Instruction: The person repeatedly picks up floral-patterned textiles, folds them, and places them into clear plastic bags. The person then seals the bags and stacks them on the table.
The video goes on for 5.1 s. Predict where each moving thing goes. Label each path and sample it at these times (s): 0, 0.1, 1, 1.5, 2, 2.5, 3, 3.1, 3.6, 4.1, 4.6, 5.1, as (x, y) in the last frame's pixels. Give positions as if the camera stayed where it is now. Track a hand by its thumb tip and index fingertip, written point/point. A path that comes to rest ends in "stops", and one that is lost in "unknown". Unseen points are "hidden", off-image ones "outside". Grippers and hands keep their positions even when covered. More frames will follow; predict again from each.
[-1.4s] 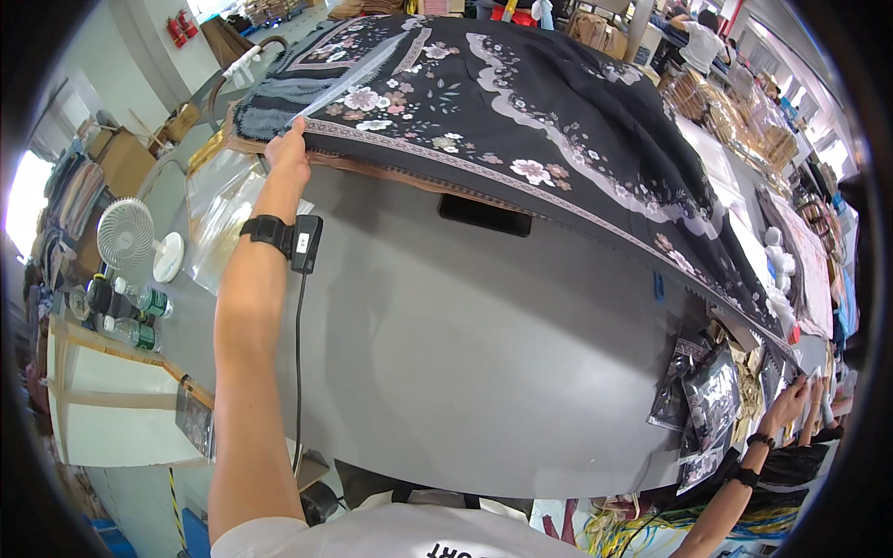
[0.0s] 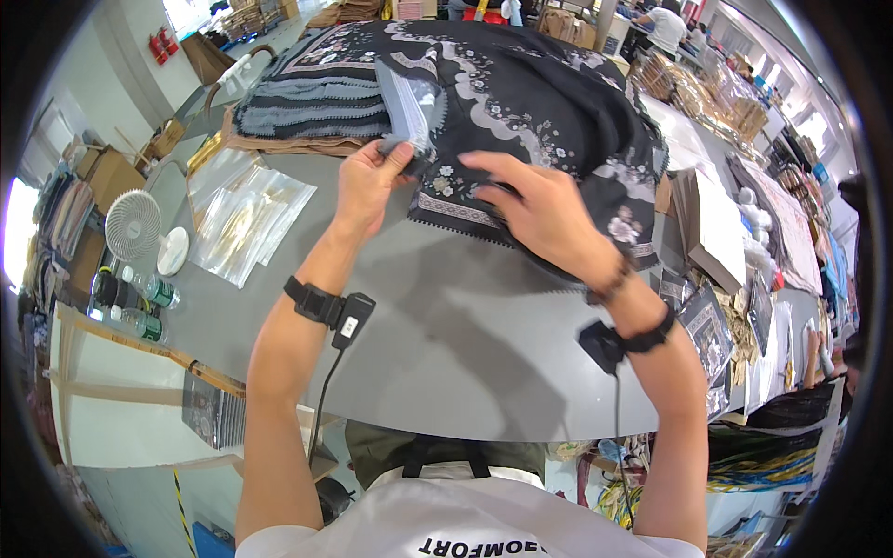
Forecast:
black floral scarf: (537, 133) (537, 128) (530, 154) (546, 155) (541, 136) (540, 119) (545, 125) (547, 129) (666, 154) (566, 294) (562, 247) (482, 323)
left hand: (405, 143)/(410, 143) (421, 150)/(428, 151) (469, 217)/(469, 210) (447, 173)/(455, 182) (463, 152)/(458, 157) (518, 177)/(506, 169) (497, 174)/(493, 162) (503, 185)/(500, 165) (458, 223)/(461, 208) (121, 115)/(136, 80) (78, 170)/(95, 126) (293, 408)/(302, 384)
right hand: (489, 194)/(478, 167) (458, 177)/(450, 151) (554, 217)/(551, 210) (510, 235)/(501, 198) (518, 181)/(511, 173) (531, 152)/(525, 141) (526, 190)/(505, 147) (519, 175)/(504, 146) unknown

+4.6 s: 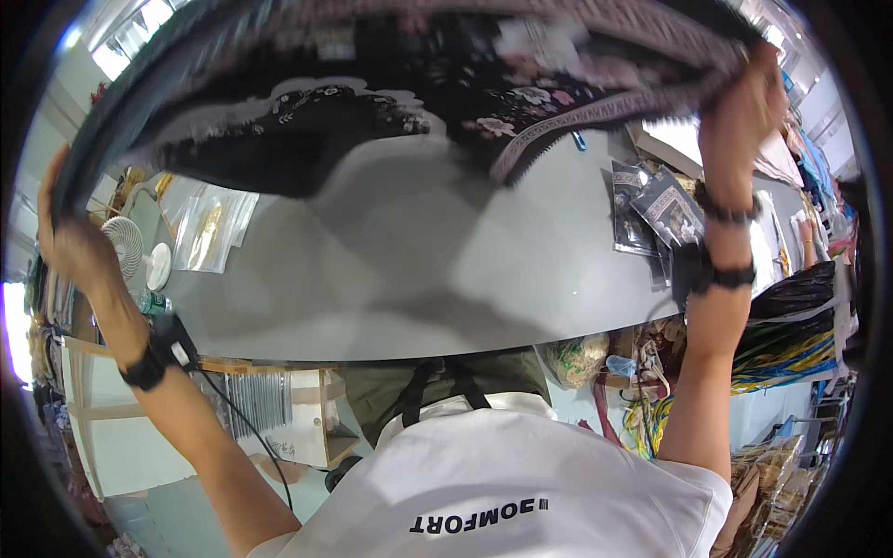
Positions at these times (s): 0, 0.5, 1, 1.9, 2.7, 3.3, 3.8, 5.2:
black floral scarf: (412, 91) (438, 241) (437, 248) (426, 253) (467, 279) (456, 271) (434, 278) (505, 240)
clear plastic bag with gold print: (212, 226) (212, 226) (212, 226) (212, 226) (212, 226) (212, 226) (212, 226) (349, 246)
left hand: (67, 187)/(76, 150) (286, 368)/(291, 344) (312, 161)/(308, 166) (286, 193)/(276, 190) (386, 271)/(374, 263) (407, 260)/(424, 260) (385, 286)/(376, 256) (309, 308)/(307, 304)
right hand: (754, 52)/(727, 55) (585, 313)/(593, 311) (534, 127)/(544, 128) (546, 151)/(553, 143) (570, 258)/(594, 240) (490, 258)/(487, 237) (408, 291)/(392, 263) (384, 305)/(381, 289)

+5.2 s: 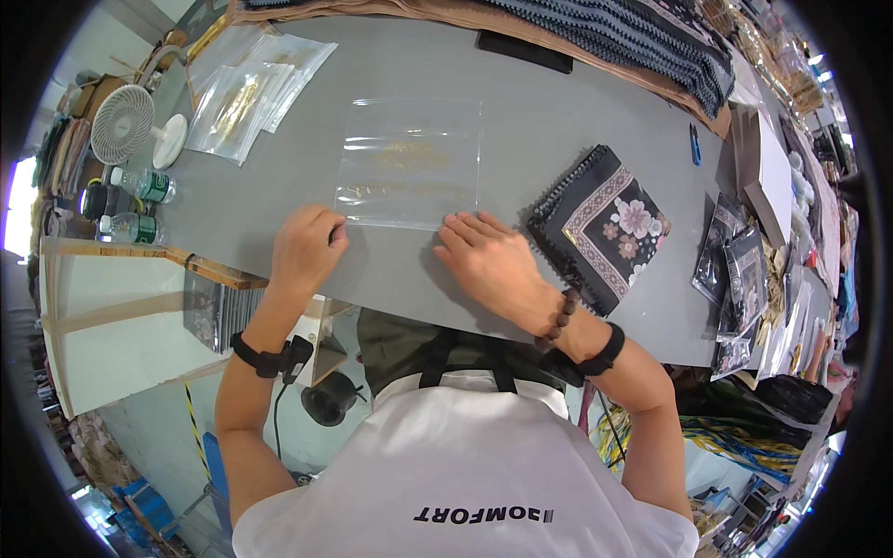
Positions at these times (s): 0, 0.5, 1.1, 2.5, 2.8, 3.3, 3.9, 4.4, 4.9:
black floral scarf: (600, 227) (600, 227) (581, 252) (474, 206) (440, 209) (433, 224) (415, 222) (431, 255) (429, 243)
clear plastic bag with gold print: (412, 163) (370, 174) (469, 183) (449, 181) (437, 210) (434, 224) (417, 222) (434, 255) (431, 243)
left hand: (345, 228)/(344, 223) (342, 244)/(341, 232) (499, 250)/(528, 214) (460, 262)/(452, 282) (469, 287)/(453, 305) (412, 222)/(404, 185) (433, 235)/(413, 177) (432, 340)/(432, 350) (450, 340)/(449, 353)
right hand: (441, 252)/(443, 232) (523, 211)/(521, 187) (536, 253)/(549, 195) (430, 192)/(459, 133) (388, 213)/(417, 144) (438, 257)/(440, 198) (444, 289)/(448, 206) (475, 344)/(479, 340) (473, 315)/(472, 324)

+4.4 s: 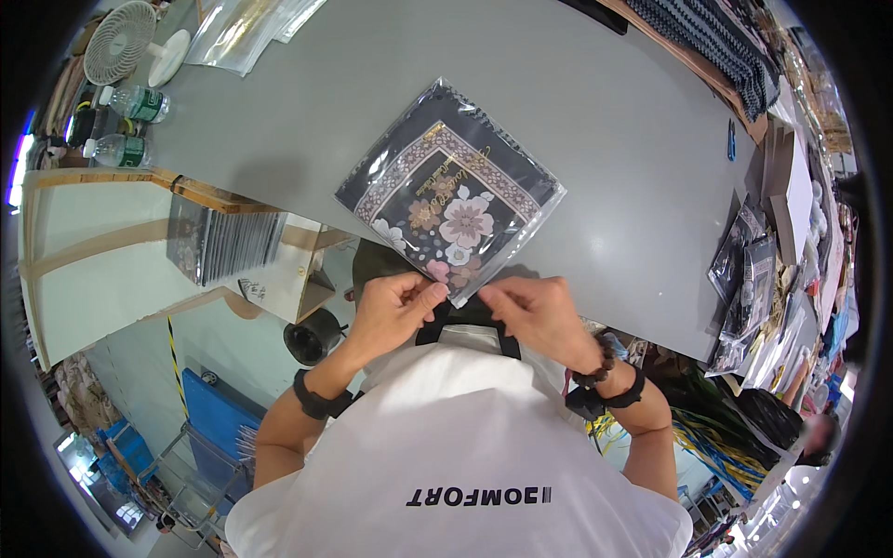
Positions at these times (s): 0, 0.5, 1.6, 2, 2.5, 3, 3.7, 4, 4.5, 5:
black floral scarf: (446, 193) (448, 179) (751, 283) (768, 290) stops
clear plastic bag with gold print: (451, 193) (450, 179) (751, 283) (768, 290) stops
left hand: (440, 286)/(436, 297) (460, 288)/(455, 302) (497, 181)/(499, 180) (598, 41)/(594, 42) (711, 16)/(707, 13) outside outside outside (741, 48)/(749, 30) (769, 24)/(751, 27)
right hand: (487, 296)/(490, 293) (490, 264)/(486, 274) (782, 254)/(790, 251) (757, 62)/(763, 60) (754, 47)/(752, 48) (751, 37)/(757, 39) (776, 85)/(773, 80) (733, 46)/(756, 42) (776, 104)/(783, 84) (768, 99)/(785, 75)

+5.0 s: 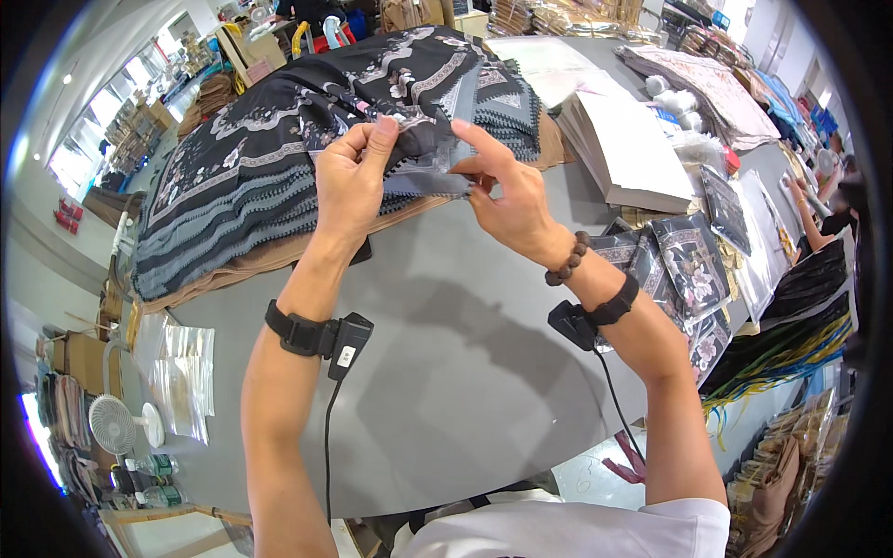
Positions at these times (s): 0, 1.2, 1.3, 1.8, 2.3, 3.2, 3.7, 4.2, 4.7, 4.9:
black floral scarf: (335, 100) (278, 234) (274, 231) (286, 200) (372, 191) (232, 434) (385, 385) (395, 374) (397, 415) (399, 411)
left hand: (393, 121)/(401, 139) (163, 305)/(173, 306) (168, 292)/(175, 294) (297, 269)/(285, 253) (297, 332)/(296, 313) (64, 416)/(49, 381) (294, 523)/(286, 502) (239, 330)/(243, 338) (233, 426)/(228, 413) (250, 388)/(240, 380)
right hand: (477, 178)/(451, 144) (737, 157)/(734, 146) (661, 158)/(652, 144) (285, 281)/(239, 265) unknown

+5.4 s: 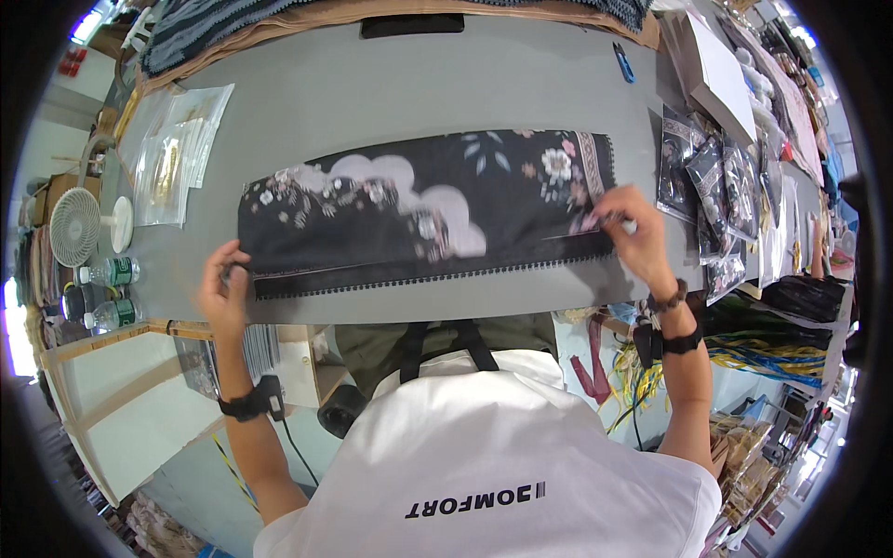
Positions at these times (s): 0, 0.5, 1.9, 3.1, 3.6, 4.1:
black floral scarf: (430, 212) (483, 209) (451, 206) (493, 192) stops
clear plastic bag with gold print: (174, 156) (174, 156) (174, 156) (183, 145) (278, 144) (277, 145)
left hand: (240, 261)/(228, 243) (406, 204)/(395, 188) (416, 185)/(421, 162) (170, 179)/(169, 177) (283, 220)/(276, 195) (296, 212)/(300, 194)
right hand: (599, 218)/(597, 208) (591, 199)/(621, 183) (488, 209)/(469, 169) (508, 60)/(507, 46) outside outside

